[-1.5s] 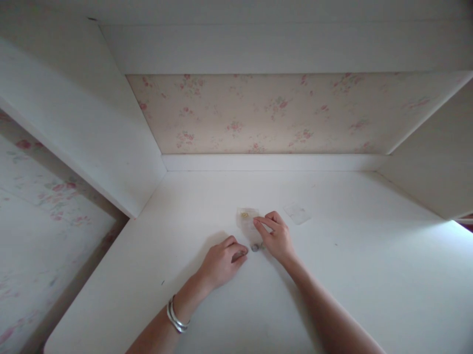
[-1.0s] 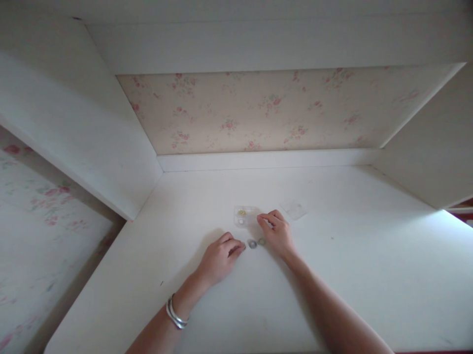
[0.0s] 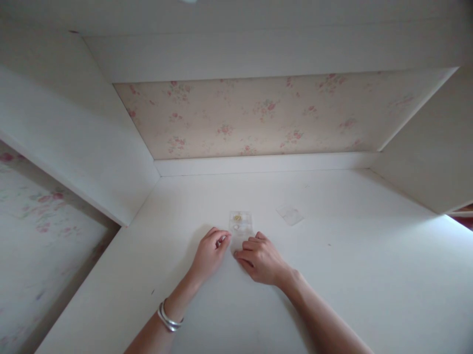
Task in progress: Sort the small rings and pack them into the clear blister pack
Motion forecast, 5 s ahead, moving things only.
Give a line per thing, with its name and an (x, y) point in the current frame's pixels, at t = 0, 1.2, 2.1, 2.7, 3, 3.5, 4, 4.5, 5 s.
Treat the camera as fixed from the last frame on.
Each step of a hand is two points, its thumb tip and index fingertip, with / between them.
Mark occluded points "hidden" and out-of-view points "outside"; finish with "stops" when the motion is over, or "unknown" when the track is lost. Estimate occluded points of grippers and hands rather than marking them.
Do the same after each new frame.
small pink ring: hidden hidden (232, 254) (232, 254) (232, 254) (233, 256) (233, 251) (234, 235) (232, 235)
left hand: (230, 236)/(233, 236) (233, 254)/(237, 257) (231, 235)/(235, 234) (226, 239)/(231, 238) (227, 243)/(231, 244) (233, 261)/(235, 260) (231, 252)/(233, 256) (229, 234)/(232, 235) (229, 240)/(234, 240)
right hand: (241, 258)/(240, 261) (251, 227)/(248, 227) (248, 235)/(245, 234) (238, 256)/(236, 259) (240, 246)/(237, 248) (243, 234)/(239, 233) (251, 231)/(248, 232) (246, 257)/(247, 256) (249, 254)/(247, 257)

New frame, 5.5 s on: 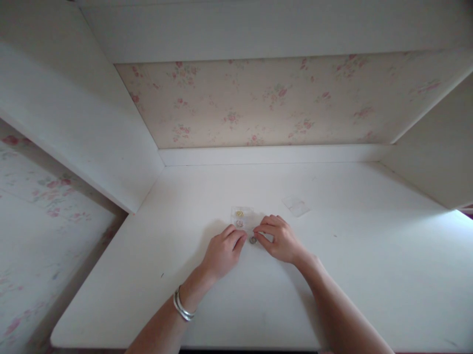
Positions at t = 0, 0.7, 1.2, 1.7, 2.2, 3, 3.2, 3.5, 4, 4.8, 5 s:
small blue ring: (253, 240) (254, 240) (254, 240) (251, 226) stops
left hand: (244, 237)/(248, 239) (253, 247)/(256, 247) (252, 245)/(254, 245) (249, 228)/(252, 226) (243, 230)/(244, 228) (252, 246)/(254, 246) (252, 246)/(253, 249) (251, 244)/(253, 246) (246, 232)/(250, 231) (250, 241)/(252, 245) (253, 247)/(254, 249)
right hand: (257, 233)/(254, 235) (260, 223)/(255, 221) (261, 224)/(256, 223) (259, 245)/(254, 242) (257, 244)/(256, 248) (256, 224)/(251, 224) (259, 221)/(255, 221) (260, 222)/(255, 222) (257, 242)/(254, 245) (258, 233)/(255, 237) (259, 225)/(255, 226)

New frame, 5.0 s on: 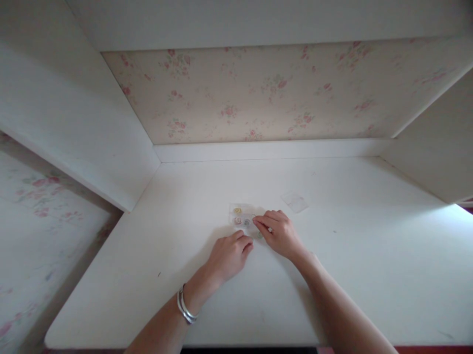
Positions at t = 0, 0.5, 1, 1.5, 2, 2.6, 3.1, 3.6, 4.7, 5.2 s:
left hand: (251, 245)/(253, 246) (250, 245)/(250, 249) (249, 225)/(251, 225) (233, 222)/(235, 221) (240, 231)/(242, 228) (248, 238)/(250, 238) (263, 239)/(262, 239) (260, 232)/(261, 234) (228, 221)/(229, 220) (228, 224)/(231, 220)
right hand: (257, 222)/(253, 224) (260, 218)/(256, 220) (268, 234)/(261, 236) (266, 235)/(265, 243) (259, 218)/(254, 220) (264, 209)/(259, 210) (267, 211)/(261, 211) (271, 210)/(264, 211) (262, 222)/(259, 226) (267, 210)/(263, 208)

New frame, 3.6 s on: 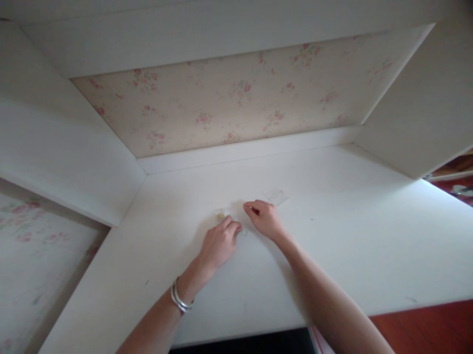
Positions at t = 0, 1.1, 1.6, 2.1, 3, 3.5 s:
clear plastic blister lid: (276, 198) (276, 198) (276, 198) (275, 197) (221, 222) (219, 224)
left hand: (238, 229)/(241, 231) (209, 223)/(212, 222) (210, 226)/(214, 222) (211, 227)/(214, 223) (224, 242)/(208, 208) (221, 237)/(209, 210)
right hand: (247, 207)/(242, 209) (240, 219)/(238, 224) (244, 207)/(242, 207) (268, 202)/(276, 190) (237, 210)/(225, 209) (234, 213)/(225, 210)

